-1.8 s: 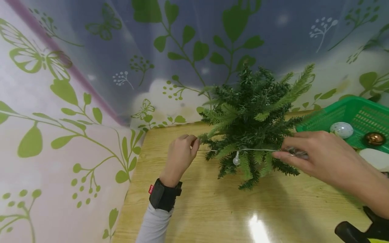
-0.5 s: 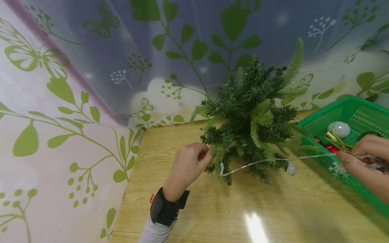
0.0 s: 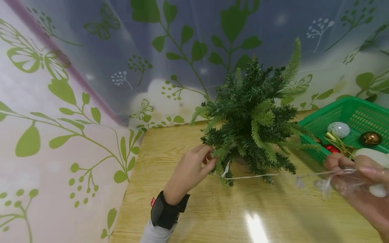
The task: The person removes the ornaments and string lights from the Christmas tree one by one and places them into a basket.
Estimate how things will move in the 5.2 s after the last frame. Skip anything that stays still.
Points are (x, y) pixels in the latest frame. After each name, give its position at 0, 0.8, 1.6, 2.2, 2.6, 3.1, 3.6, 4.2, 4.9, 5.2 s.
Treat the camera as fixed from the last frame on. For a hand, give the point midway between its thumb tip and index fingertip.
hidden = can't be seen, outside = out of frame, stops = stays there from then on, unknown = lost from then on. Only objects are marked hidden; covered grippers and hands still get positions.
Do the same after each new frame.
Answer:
small artificial Christmas tree: (251, 120) (251, 119) (252, 118) (252, 118) (251, 116) (244, 114) (240, 113) (238, 113) stops
string lights with battery box: (346, 181) (275, 203) (287, 191) (298, 215) (299, 226) (307, 193) (314, 168) (314, 175) (353, 165) (339, 158)
left hand: (215, 155) (221, 157) (223, 160) (221, 161) (223, 165) (224, 164) (237, 173) (251, 170) (252, 171) (254, 165)
right hand: (349, 169) (259, 194) (279, 193) (289, 214) (294, 234) (299, 195) (293, 165) (286, 170) (324, 164) (312, 156)

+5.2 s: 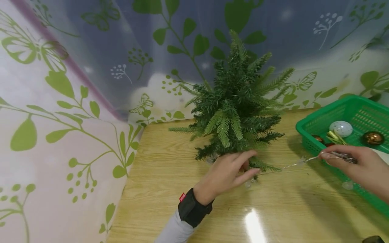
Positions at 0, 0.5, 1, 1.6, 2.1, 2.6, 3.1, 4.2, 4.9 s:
string lights with battery box: (340, 157) (343, 160) (342, 153) (341, 156) (316, 160) (304, 176) (303, 181) (305, 177) (309, 165)
left hand: (254, 163) (212, 157) (183, 157) (183, 142) (203, 143) (209, 150) (202, 149) (195, 116) (198, 130)
right hand: (313, 154) (336, 140) (350, 136) (340, 134) (300, 153) (292, 175) (293, 179) (292, 181) (296, 165)

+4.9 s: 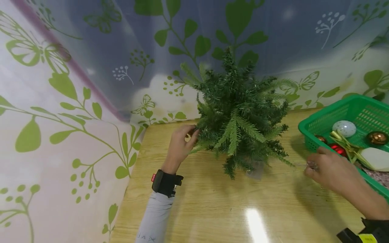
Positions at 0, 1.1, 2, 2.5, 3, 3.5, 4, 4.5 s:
small artificial Christmas tree: (241, 113) (236, 115) stops
string lights with battery box: (312, 165) hidden (310, 161) (318, 153) (317, 162) (299, 164) (298, 173) (299, 162)
left hand: (199, 130) (201, 141) (197, 135) (203, 139) (206, 144) stops

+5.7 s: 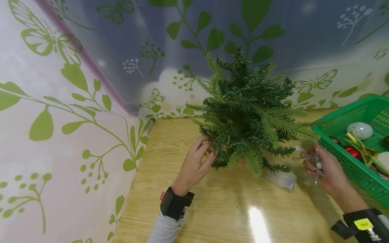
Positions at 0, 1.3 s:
right hand: (306, 148) (304, 164)

